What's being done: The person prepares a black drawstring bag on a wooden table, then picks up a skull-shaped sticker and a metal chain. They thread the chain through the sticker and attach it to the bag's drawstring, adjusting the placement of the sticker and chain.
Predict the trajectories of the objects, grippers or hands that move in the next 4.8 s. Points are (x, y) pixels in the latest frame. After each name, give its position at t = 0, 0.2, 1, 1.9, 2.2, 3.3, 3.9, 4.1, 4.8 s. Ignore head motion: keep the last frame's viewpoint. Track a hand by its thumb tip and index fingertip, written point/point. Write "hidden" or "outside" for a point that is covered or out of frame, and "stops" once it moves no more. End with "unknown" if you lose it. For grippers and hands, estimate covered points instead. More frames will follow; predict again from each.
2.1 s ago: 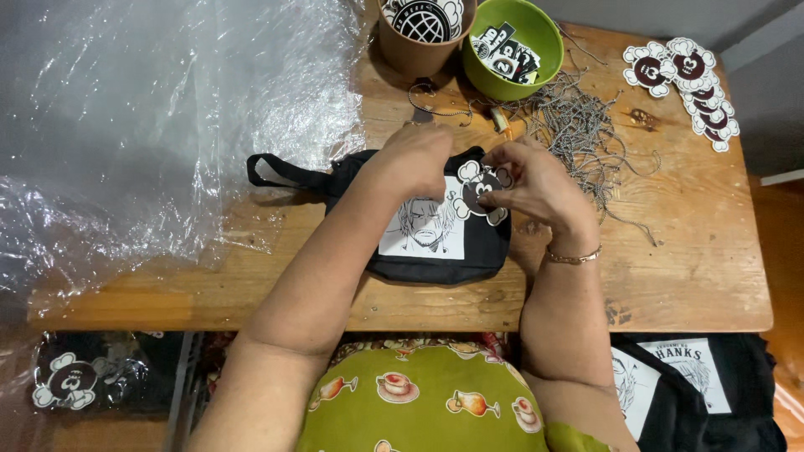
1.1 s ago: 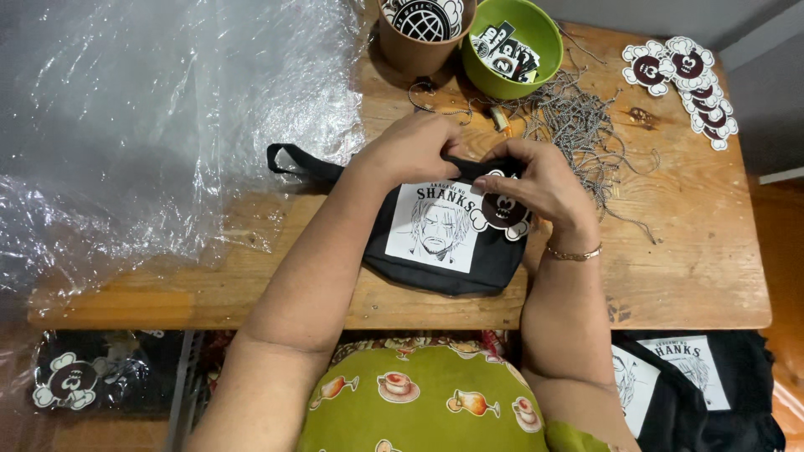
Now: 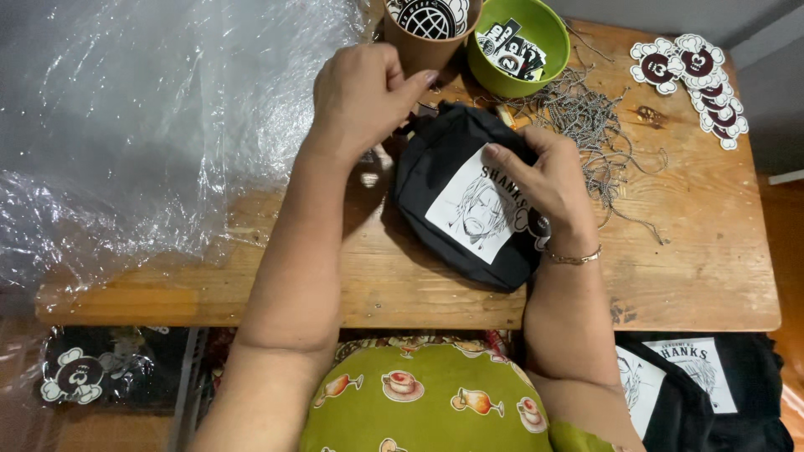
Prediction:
black pouch with white printed patch: (470, 198) (473, 192) (468, 190) (449, 207) (445, 215) (441, 231) (450, 233) (444, 230) (441, 239)
skull and crossbones tag: (539, 225) (539, 219) (533, 221) (516, 228) (512, 239) (511, 237) (525, 223) (524, 225) (514, 223)
left hand: (430, 76)/(397, 98) (434, 87)/(395, 59) (442, 97)/(434, 106) (454, 128)/(455, 145) (460, 128)/(449, 160) (422, 192)/(426, 167) (425, 197)/(420, 143) (474, 213)/(476, 168) (490, 278)/(484, 184)
right hand: (486, 152)/(494, 158) (495, 143)/(517, 162) (488, 147)/(513, 163) (457, 160)/(461, 149) (453, 168)/(453, 155) (445, 191)/(453, 188) (505, 155)/(510, 152) (527, 194)/(541, 190) (512, 171)/(503, 169)

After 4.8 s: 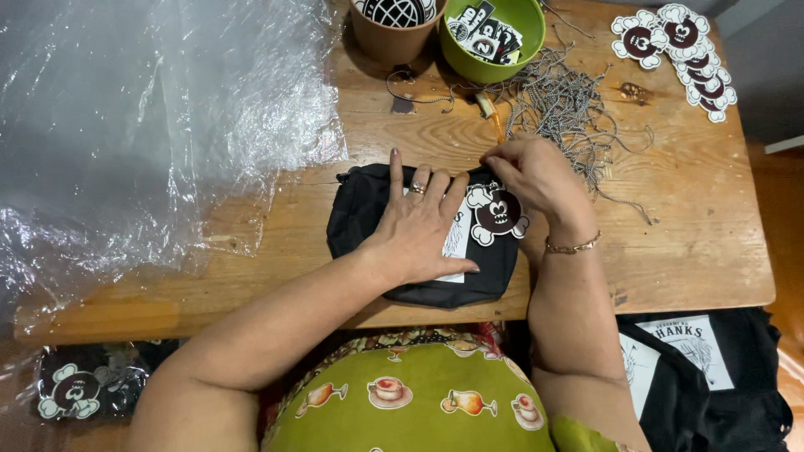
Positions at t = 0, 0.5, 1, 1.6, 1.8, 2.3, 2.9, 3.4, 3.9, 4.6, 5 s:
black pouch with white printed patch: (425, 234) (416, 225) (417, 221) (419, 221) (421, 222) (422, 202) (421, 197) (418, 195) stops
skull and crossbones tag: (498, 212) (489, 198) (491, 198) (488, 203) (489, 206) (478, 181) (489, 165) stops
left hand: (475, 270)/(464, 174) (467, 260)/(450, 164) (470, 256)/(454, 162) (475, 251)/(447, 163) (474, 249)/(445, 161) (462, 205)/(448, 142) (441, 202)/(438, 146) (421, 185)/(419, 131) (426, 181)/(418, 132) (408, 166)/(396, 121) (445, 187)/(432, 146)
right hand: (492, 159)/(485, 158) (487, 136)/(482, 143) (464, 156)/(463, 157) (457, 163)/(459, 175) (457, 163)/(458, 178) (450, 145)/(461, 149) (418, 159)/(446, 126) (417, 175)/(444, 126) (426, 173)/(447, 124) stops

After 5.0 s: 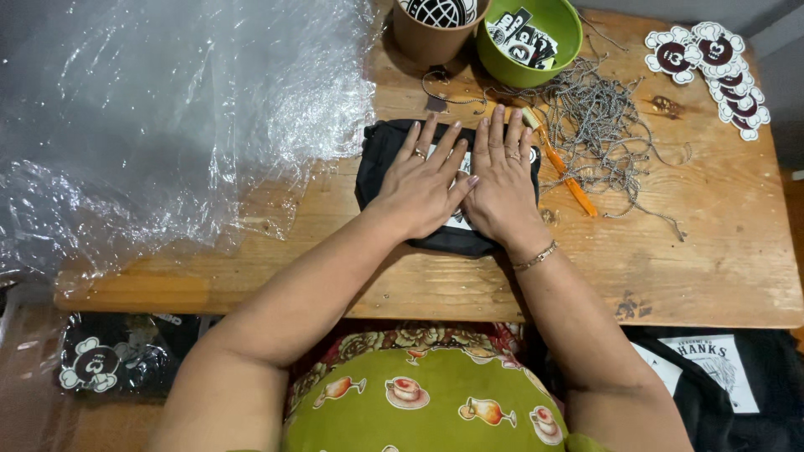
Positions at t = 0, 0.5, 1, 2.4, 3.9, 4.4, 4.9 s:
black pouch with white printed patch: (447, 186) (441, 169) stops
skull and crossbones tag: (514, 164) (500, 146) (500, 146) (500, 146) (500, 146) (500, 146) (507, 144)
left hand: (475, 184)/(463, 144) (454, 167)/(453, 123) (453, 169)/(455, 123) (456, 169)/(463, 129) (473, 200)/(473, 156) (491, 198)/(471, 155) (471, 177)/(444, 123)
right hand: (458, 175)/(482, 122) (423, 221)/(443, 171) (437, 249)/(448, 209) (464, 231)/(495, 204) (474, 225)/(486, 197) (474, 225)/(485, 196) (509, 191)/(534, 157)

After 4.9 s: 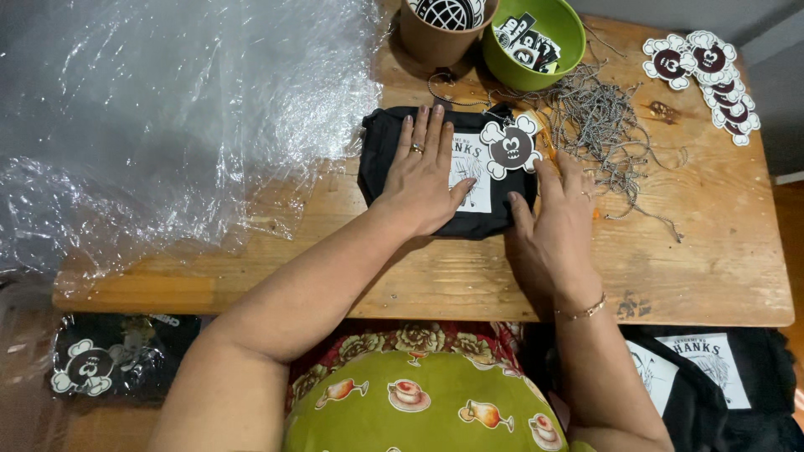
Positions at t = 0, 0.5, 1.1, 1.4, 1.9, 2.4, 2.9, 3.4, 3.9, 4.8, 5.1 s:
left hand: (475, 179)/(449, 126) (474, 184)/(465, 130) (469, 182)/(460, 134) stops
right hand: (513, 193)/(537, 160) (476, 197)/(486, 179) (468, 209)/(470, 187) (488, 201)/(492, 210) (493, 197)/(500, 211) (478, 201)/(476, 194) (462, 207)/(466, 178) (462, 204)/(465, 184) (463, 206)/(467, 185) (465, 208)/(469, 190) (467, 208)/(472, 192)

